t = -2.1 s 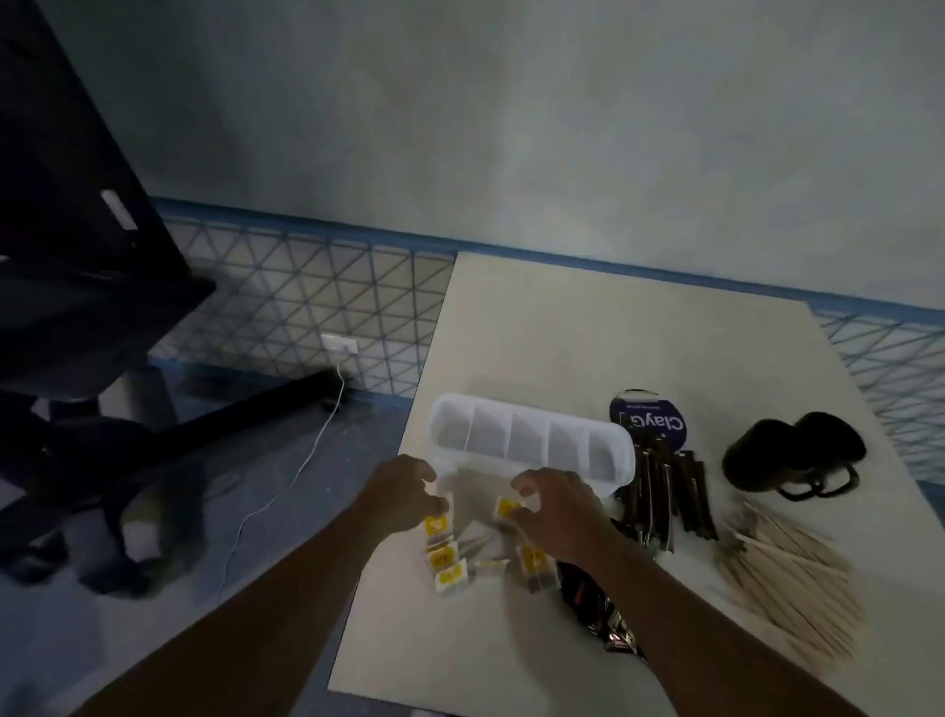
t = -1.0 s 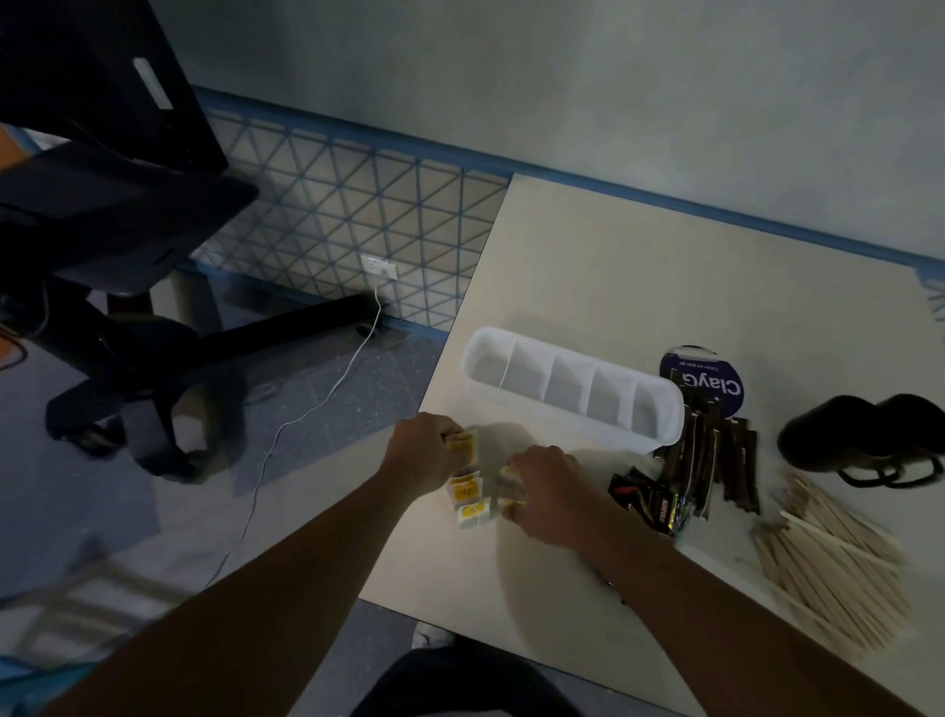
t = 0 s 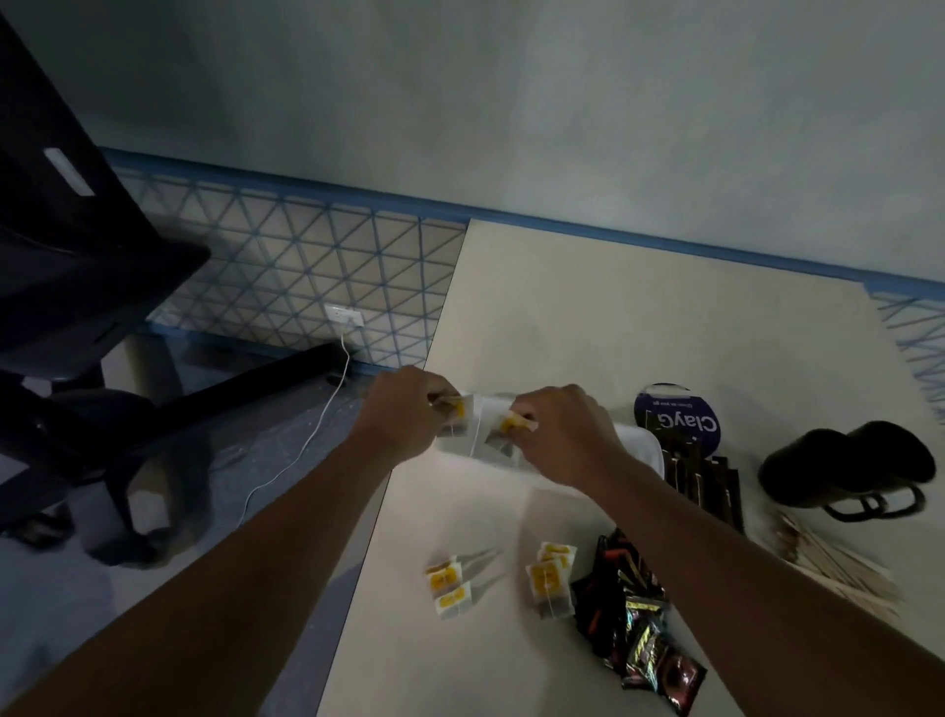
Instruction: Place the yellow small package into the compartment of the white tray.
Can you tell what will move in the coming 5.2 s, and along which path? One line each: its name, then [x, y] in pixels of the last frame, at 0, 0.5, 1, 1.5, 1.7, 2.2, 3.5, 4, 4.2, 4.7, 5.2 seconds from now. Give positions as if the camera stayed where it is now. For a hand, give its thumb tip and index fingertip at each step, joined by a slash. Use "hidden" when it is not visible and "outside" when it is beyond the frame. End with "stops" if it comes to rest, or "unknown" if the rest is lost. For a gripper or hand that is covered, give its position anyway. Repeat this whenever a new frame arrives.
pair of yellow small packages: [449, 587] [449, 587] [449, 587] [449, 587] [449, 587] [443, 578] [473, 555] [476, 475] [464, 436] [454, 414] [467, 444]
yellow small package: [558, 556] [558, 556] [558, 556] [558, 556] [558, 556] [558, 556] [556, 539] [547, 471] [520, 446] [503, 431] [489, 445]
left hand: [454, 405]/[458, 402] [461, 411]/[469, 410] [459, 407]/[470, 392] [445, 467]/[440, 456] [442, 515]/[438, 504] [460, 608]/[449, 552] [473, 547]/[468, 533] [477, 463]/[474, 453] [460, 426]/[460, 415] [450, 402]/[454, 401] [447, 426]/[457, 419]
right hand: [509, 432]/[519, 429] [501, 428]/[495, 419] [507, 428]/[497, 411] [504, 449]/[498, 442] [495, 507]/[486, 495] [474, 600]/[467, 566] [567, 534]/[562, 534] [561, 461]/[555, 459] [543, 439]/[541, 442] [512, 424]/[518, 434] [503, 443]/[503, 443]

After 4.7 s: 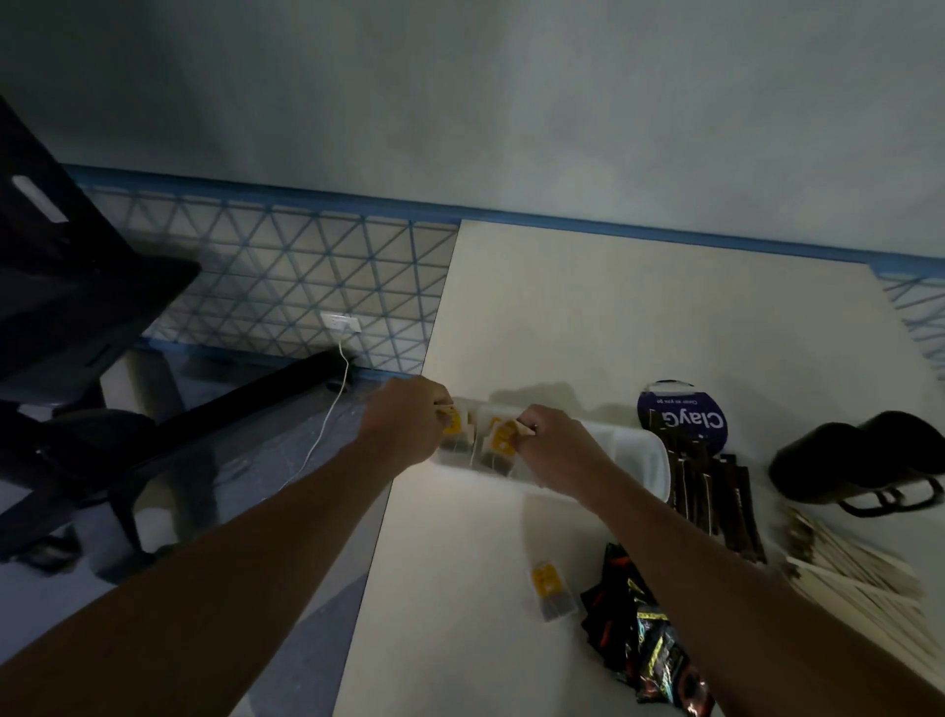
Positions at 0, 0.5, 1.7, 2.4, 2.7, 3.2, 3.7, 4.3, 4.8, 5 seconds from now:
pair of yellow small packages: [452, 426] [466, 454] hidden hidden hidden hidden hidden hidden hidden hidden
yellow small package: [502, 442] [488, 456] hidden hidden hidden hidden [488, 458] stops
yellow small package: [551, 588] [551, 588] [551, 588] [540, 578] [536, 574] [549, 441] [507, 422] [495, 437] stops
left hand: [446, 415]/[450, 412] [445, 438]/[455, 430] [495, 451]/[501, 449] [496, 475]/[505, 470] [497, 474]/[506, 471] [497, 486]/[498, 476] [481, 450]/[488, 439] [482, 451]/[492, 422] [475, 421]/[487, 409] [479, 422]/[483, 409]
right hand: [511, 433]/[518, 445] [503, 454]/[503, 453] [541, 514]/[546, 524] [542, 574]/[554, 546] [540, 567]/[539, 582] [544, 436]/[544, 440] [519, 428]/[506, 433] [516, 439]/[496, 429] [520, 414]/[505, 406] [515, 426]/[509, 415]

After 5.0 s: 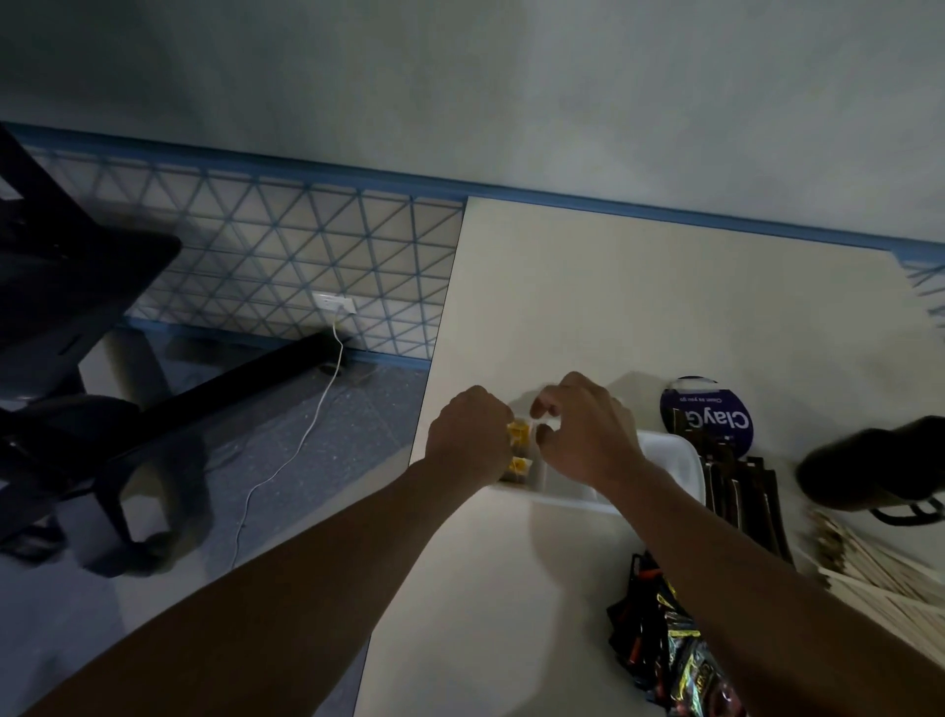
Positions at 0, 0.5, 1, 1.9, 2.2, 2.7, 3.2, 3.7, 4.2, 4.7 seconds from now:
left hand: [499, 427]/[502, 412] [500, 438]/[504, 426] [496, 444]/[508, 442] [503, 435]/[514, 439] [501, 430]/[512, 431] [462, 409]/[466, 400] [463, 430]/[481, 425] [495, 438]/[481, 443] [471, 432]/[486, 424] [477, 422]/[488, 423]
right hand: [538, 432]/[532, 419] [540, 451]/[527, 438] [543, 435]/[528, 429] [538, 434]/[530, 427] [538, 440]/[527, 430] [539, 427]/[535, 417] [543, 435]/[536, 416] [530, 440]/[527, 434] [528, 437]/[523, 431] [535, 430]/[535, 425]

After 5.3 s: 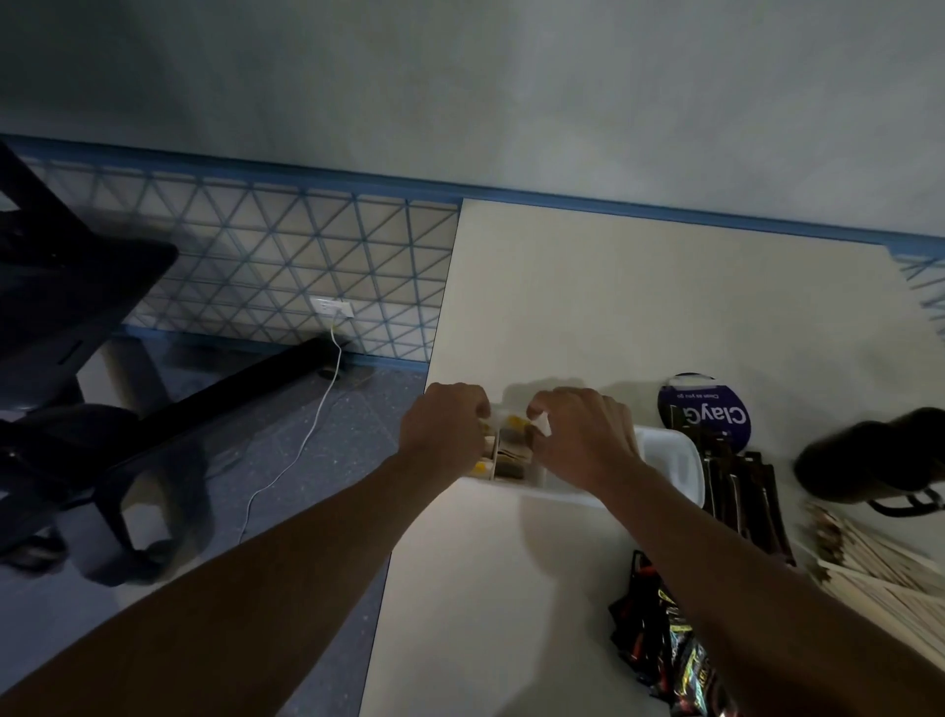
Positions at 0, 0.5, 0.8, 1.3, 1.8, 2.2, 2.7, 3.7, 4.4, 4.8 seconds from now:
left hand: [471, 422]/[490, 414] [472, 417]/[483, 417] [470, 420]/[479, 418] [473, 423]/[485, 420] [488, 428]/[502, 415] [497, 436]/[493, 414] [500, 422]/[505, 417] [497, 414]/[503, 411] [506, 455]/[506, 439] [507, 442]/[497, 433]
right hand: [529, 423]/[527, 413] [534, 463]/[525, 457] [528, 457]/[530, 455] [544, 439]/[534, 446] [547, 447]/[536, 434] [543, 461]/[534, 438] [520, 463]/[532, 448] [551, 444]/[539, 426] [537, 439]/[534, 399] [527, 429]/[529, 405]

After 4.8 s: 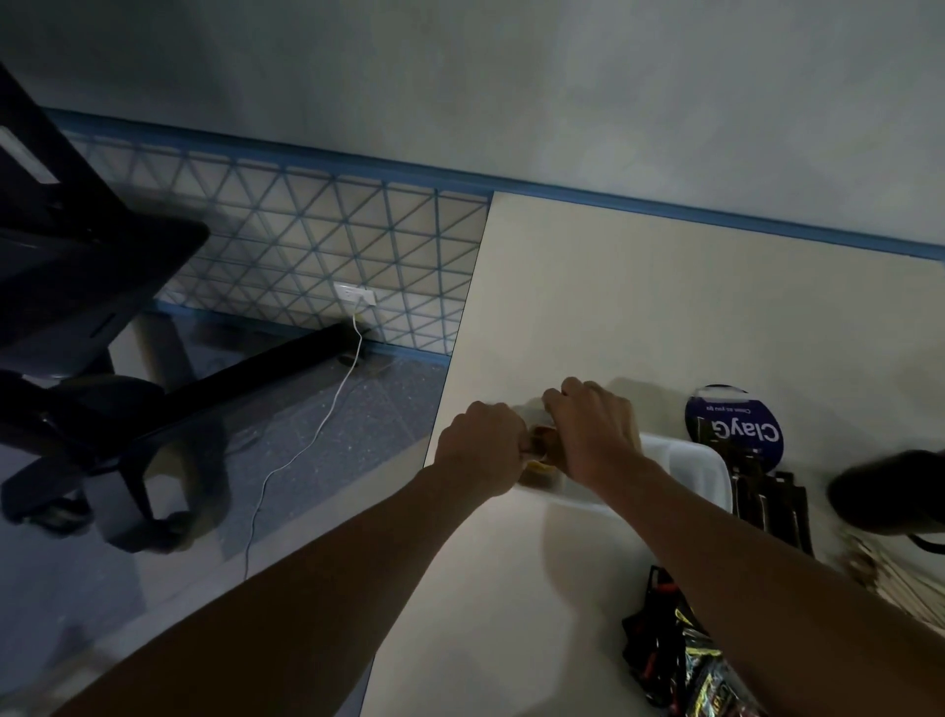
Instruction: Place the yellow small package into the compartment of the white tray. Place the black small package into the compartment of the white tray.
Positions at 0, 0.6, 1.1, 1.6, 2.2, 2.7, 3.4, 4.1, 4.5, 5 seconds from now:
bunch of black small packages: [694, 665] [694, 665] [694, 665] [694, 665] [694, 665] [694, 665] [694, 665] [694, 665] [694, 665] [707, 702]
left hand: [526, 444]/[517, 435] [523, 439]/[518, 427] [520, 414]/[537, 412] [514, 413]/[522, 407] [499, 442]/[511, 429] [497, 433]/[506, 424] [489, 413]/[496, 407] [577, 469]/[581, 471] [676, 599]/[668, 593] [700, 688]/[671, 608]
right hand: [547, 433]/[551, 407] [563, 427]/[566, 428] [563, 424]/[554, 431] [549, 459]/[541, 456] [543, 489]/[532, 492] [554, 459]/[543, 467] [568, 446]/[559, 443] [620, 495]/[608, 492] [726, 607]/[711, 609] outside/[760, 661]

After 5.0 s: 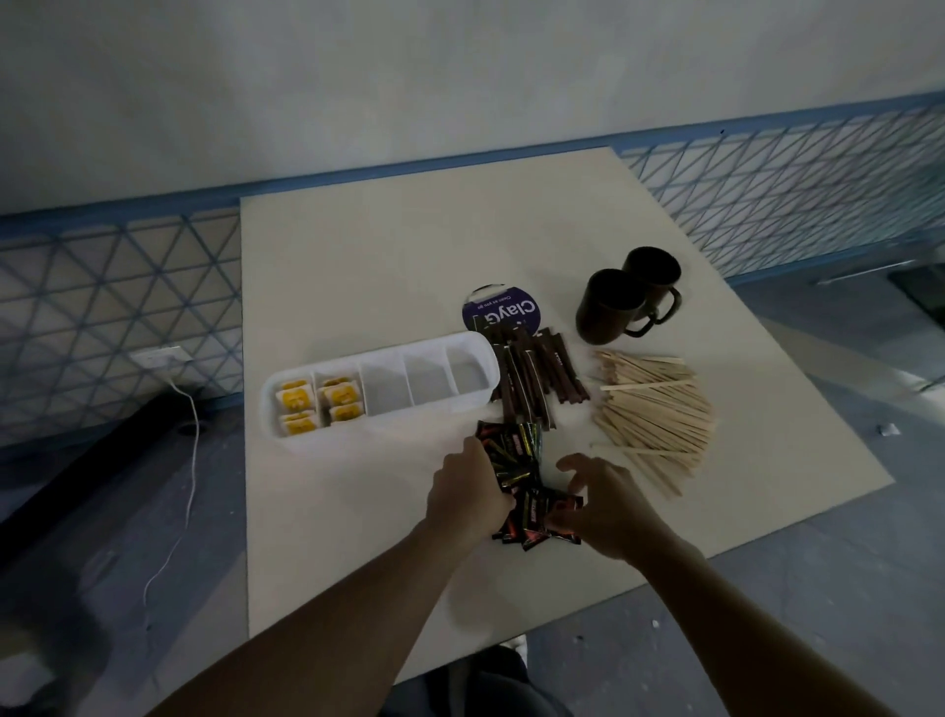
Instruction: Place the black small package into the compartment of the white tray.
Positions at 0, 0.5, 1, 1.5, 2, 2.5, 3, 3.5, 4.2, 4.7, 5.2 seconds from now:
bunch of black small packages: [534, 512] [524, 501] [527, 483] [516, 420] [456, 389] [401, 380] [404, 371] [390, 385] stops
left hand: [515, 500]/[482, 459] [506, 487]/[490, 466] [532, 481]/[513, 454] [505, 418]/[510, 407] [441, 385]/[446, 393] [371, 363]/[379, 382] [374, 392]/[342, 335] [363, 434]/[340, 352] stops
right hand: [547, 518]/[556, 462] [533, 492]/[538, 462] [549, 467]/[537, 460] [535, 427]/[524, 435] [456, 388]/[452, 359] [402, 397]/[396, 403] [398, 365]/[416, 373] [393, 383]/[393, 372] [382, 387]/[373, 358] [391, 377]/[365, 338] [392, 389]/[371, 340]

